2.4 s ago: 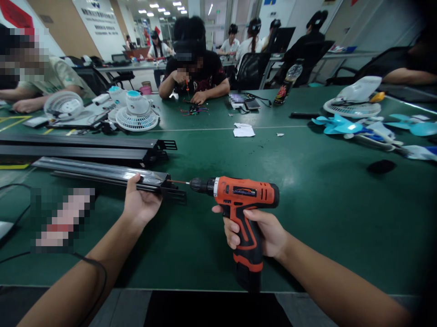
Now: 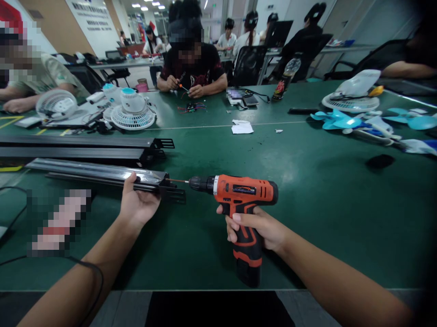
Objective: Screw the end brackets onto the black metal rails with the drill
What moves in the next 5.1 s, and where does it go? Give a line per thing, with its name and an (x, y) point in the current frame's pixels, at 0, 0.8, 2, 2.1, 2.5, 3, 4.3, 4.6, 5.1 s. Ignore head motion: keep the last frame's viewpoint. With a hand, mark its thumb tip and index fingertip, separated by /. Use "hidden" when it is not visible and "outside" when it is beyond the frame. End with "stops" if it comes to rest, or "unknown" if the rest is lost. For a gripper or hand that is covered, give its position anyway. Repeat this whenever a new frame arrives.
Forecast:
right hand: (230, 217)/(219, 212) (230, 216)/(220, 211) (233, 217)/(220, 212) (234, 213)/(221, 213) (229, 214)/(220, 215) (228, 214)/(221, 216) (228, 212)/(222, 217) (229, 211)/(221, 215) (232, 208)/(221, 215)

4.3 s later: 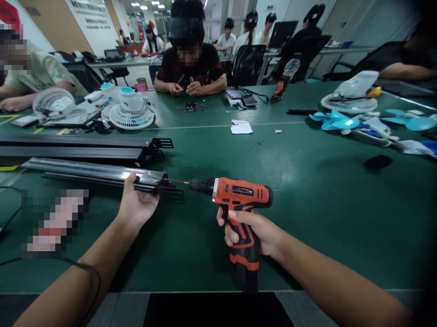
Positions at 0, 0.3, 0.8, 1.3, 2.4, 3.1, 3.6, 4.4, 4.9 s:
orange and black cordless drill: (240, 210) (240, 210) (241, 209) (241, 208) (241, 208) (244, 207) (239, 199) (242, 200) (242, 203)
black metal rail with end bracket: (105, 174) (105, 175) (106, 174) (106, 174) (105, 175) (103, 176) (95, 178) stops
left hand: (136, 174)/(144, 169) (136, 174)/(145, 170) (135, 174)/(147, 171) (132, 173)/(146, 169) (131, 173)/(145, 170) (134, 174)/(146, 171) (126, 172)/(143, 169) (131, 174)/(142, 168) (127, 174)/(139, 166)
right hand: (227, 213)/(221, 217) (227, 212)/(220, 216) (231, 209)/(220, 216) (232, 207)/(221, 215) (230, 212)/(220, 215) (230, 208)/(223, 210) (222, 198)/(216, 201) (229, 201)/(221, 204) (229, 206)/(222, 209)

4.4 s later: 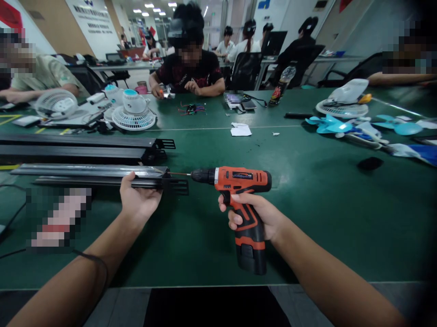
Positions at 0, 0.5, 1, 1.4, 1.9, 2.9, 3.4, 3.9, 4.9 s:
right hand: (231, 197)/(223, 200) (231, 201)/(224, 205) (231, 202)/(222, 206) (231, 202)/(223, 205) (229, 203)/(222, 206) (229, 203)/(222, 206) (229, 204)/(220, 206) (229, 206)/(221, 206) (228, 209)/(218, 208)

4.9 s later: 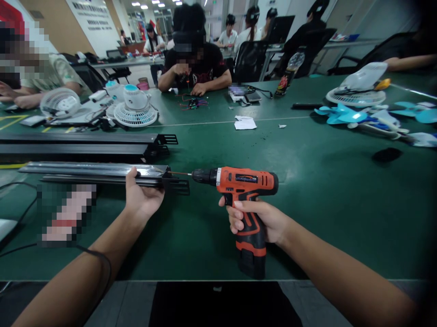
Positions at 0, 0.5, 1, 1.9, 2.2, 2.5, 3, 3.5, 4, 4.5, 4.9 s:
right hand: (233, 204)/(223, 203) (235, 209)/(220, 200) (234, 212)/(223, 204) (244, 200)/(226, 203) (244, 200)/(226, 203) (231, 205)/(224, 205) (231, 209)/(224, 205) (231, 208)/(224, 207) (231, 204)/(224, 205) stops

